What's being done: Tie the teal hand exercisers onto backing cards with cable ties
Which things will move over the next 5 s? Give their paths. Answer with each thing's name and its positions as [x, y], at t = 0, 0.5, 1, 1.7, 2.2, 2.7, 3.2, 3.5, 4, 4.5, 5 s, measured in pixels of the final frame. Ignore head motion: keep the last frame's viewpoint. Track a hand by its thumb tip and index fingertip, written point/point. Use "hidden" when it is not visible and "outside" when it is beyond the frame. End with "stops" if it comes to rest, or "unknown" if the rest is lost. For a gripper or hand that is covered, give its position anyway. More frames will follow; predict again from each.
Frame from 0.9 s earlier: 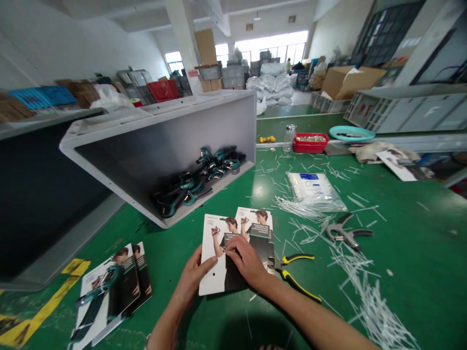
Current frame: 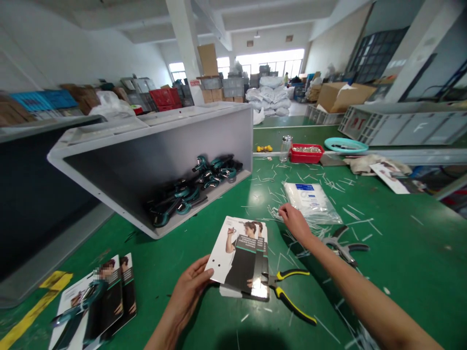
printed backing card: [236, 255] [234, 261] [234, 261] [234, 261] [240, 265] [249, 275] [258, 298] [252, 294] [251, 285] [247, 292] [241, 290]
white cable tie: [277, 212] [266, 259] [256, 268] [251, 279] [271, 238] [251, 249] [250, 245] [247, 247] [248, 253] [236, 252] hidden
left hand: [214, 269]/[216, 256] [259, 269]/[262, 266] [255, 292]/[255, 292] [208, 266]/[209, 265] [220, 242]/[220, 240] [226, 249]/[229, 242] [231, 264]/[232, 263] [218, 288]/[227, 289] [221, 273]/[226, 274] [223, 273]/[226, 266] [216, 262]/[216, 255]
right hand: [280, 211]/[279, 213] [267, 232]/[261, 233] [258, 254]/[255, 254] [257, 265]/[257, 270] [258, 239]/[256, 237] [245, 248]/[242, 248] [245, 250]/[246, 251] [241, 253]/[242, 254] [235, 251]/[236, 251] [235, 254]/[230, 256] [225, 273]/[226, 273]

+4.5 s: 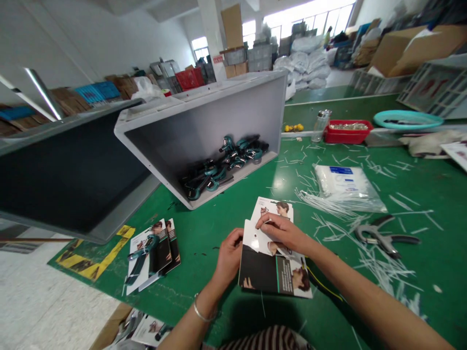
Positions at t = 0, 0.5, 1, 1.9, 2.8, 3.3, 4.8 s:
printed backing card: [274, 261] [268, 258] [268, 236] [268, 230] stops
teal hand exerciser: hidden hidden [198, 184] [206, 185] [271, 218] [268, 225] [271, 225]
left hand: [251, 241]/[254, 237] [245, 232]/[245, 227] [247, 246]/[243, 247] [210, 204]/[209, 202] [265, 199]/[265, 203] [263, 213]/[268, 212] [273, 223]/[275, 223]
right hand: [263, 226]/[257, 228] [254, 242]/[254, 242] [283, 237]/[277, 237] [303, 271]/[300, 249] [285, 226]/[287, 227] [283, 237]/[279, 233] [276, 227]/[275, 231]

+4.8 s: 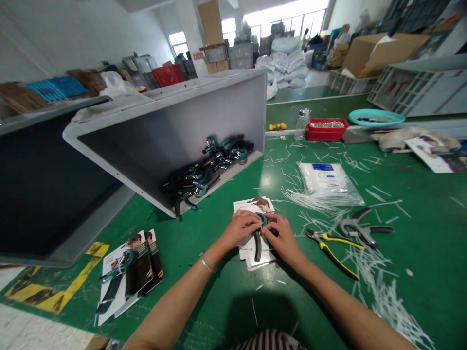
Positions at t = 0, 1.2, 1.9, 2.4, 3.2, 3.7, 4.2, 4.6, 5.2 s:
printed backing card: [255, 231] [255, 231] [255, 231] [255, 231] [255, 231] [255, 231] [259, 256] [259, 246] [259, 244]
teal hand exerciser: [258, 229] [255, 233] [255, 230] [257, 230] [257, 230] [258, 229] [255, 255] [257, 249] [256, 244]
yellow-handled cutters: [332, 249] [332, 249] [332, 249] [332, 249] [332, 249] [332, 249] [330, 243] [304, 254] [287, 250]
left hand: [261, 225]/[263, 225] [257, 257]/[247, 247] [252, 248]/[255, 247] [253, 249]/[253, 248] [255, 251]/[254, 256] [254, 255]/[254, 249] [246, 250]/[250, 247] [253, 243]/[251, 239] [251, 241]/[251, 235]
right hand: [264, 230]/[264, 234] [265, 253]/[261, 250] [257, 245]/[257, 243] [260, 246]/[263, 251] [257, 252]/[261, 256] [266, 246]/[265, 251] [335, 252]/[334, 240] [304, 254]/[300, 239] [300, 248]/[282, 229]

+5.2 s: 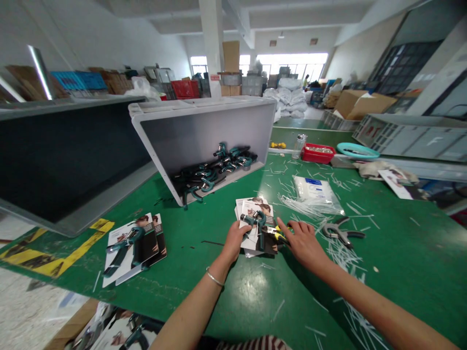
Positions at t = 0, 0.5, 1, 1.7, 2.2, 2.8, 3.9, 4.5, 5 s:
printed backing card: [258, 228] [258, 225] [240, 203] [197, 211] [153, 220] stops
printed backing card: [269, 204] [269, 204] [269, 204] [269, 204] [269, 204] [249, 190] [247, 195] [257, 200] [257, 204]
teal hand exerciser: [258, 226] [257, 222] [241, 204] [184, 219] [134, 232] stops
yellow-handled cutters: [282, 233] [276, 231] [267, 246] [277, 259] [297, 251] stops
white cable tie: hidden hidden hidden hidden [287, 199] [289, 197] [255, 220] [247, 223] [249, 220]
left hand: [251, 226]/[251, 224] [252, 225]/[251, 223] [240, 217]/[234, 213] unknown
right hand: [291, 237]/[278, 220] [283, 236]/[273, 220] [263, 257]/[266, 233] [275, 274]/[272, 259] [290, 207]/[288, 207] [292, 192]/[290, 194] [253, 219]/[251, 219] [251, 222]/[247, 223] [250, 223]/[247, 224]

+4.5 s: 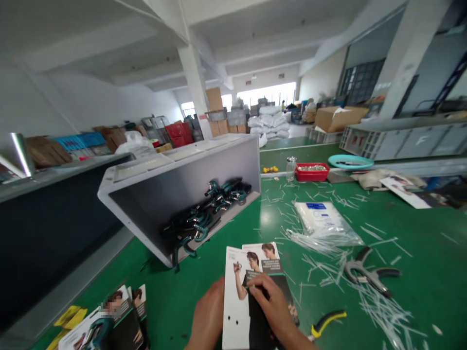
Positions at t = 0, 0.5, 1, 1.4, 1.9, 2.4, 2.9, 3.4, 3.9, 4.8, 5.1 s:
printed backing card: [247, 297] [247, 297] [246, 299] [244, 300] [249, 300] [253, 294] [260, 294] [263, 304] [276, 323] [266, 342] [266, 341]
white cable tie: hidden hidden hidden hidden hidden hidden [286, 240] [270, 273] [268, 267] [254, 285] [252, 285]
left hand: [238, 294]/[242, 281] [240, 308]/[244, 297] [238, 306]/[240, 302] [237, 299]/[233, 282] [234, 298]/[234, 284] [235, 292]/[235, 283] [237, 275]/[238, 269] [245, 275]/[247, 269] [245, 288]/[248, 287] [246, 314]/[253, 317] [245, 319]/[253, 315]
right hand: [253, 284]/[250, 286] [253, 287]/[249, 288] [253, 287]/[249, 287] [247, 299]/[242, 296] [259, 282]/[258, 288] [286, 236]/[285, 237] [290, 234]/[289, 234] [272, 276]/[263, 271] [263, 272]/[264, 273] [251, 295]/[253, 293] [251, 295]/[252, 292]

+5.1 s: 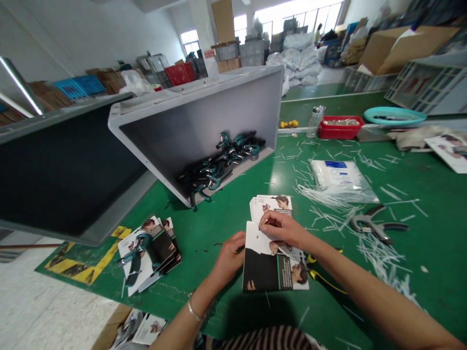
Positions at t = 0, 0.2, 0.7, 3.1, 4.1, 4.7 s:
printed backing card: [274, 259] [274, 260] [271, 262] [276, 228] stops
teal hand exerciser: hidden hidden [193, 191] [199, 185] [274, 209] [275, 223]
left hand: [255, 245]/[262, 244] [253, 244]/[260, 241] [251, 244]/[255, 243] [208, 188]/[201, 187] [265, 205]/[263, 199] [269, 213]/[273, 210]
right hand: [262, 229]/[262, 228] [262, 230]/[262, 229] [258, 232]/[259, 232] [272, 313]/[253, 308] [290, 221]/[301, 223] [284, 235]/[281, 233]

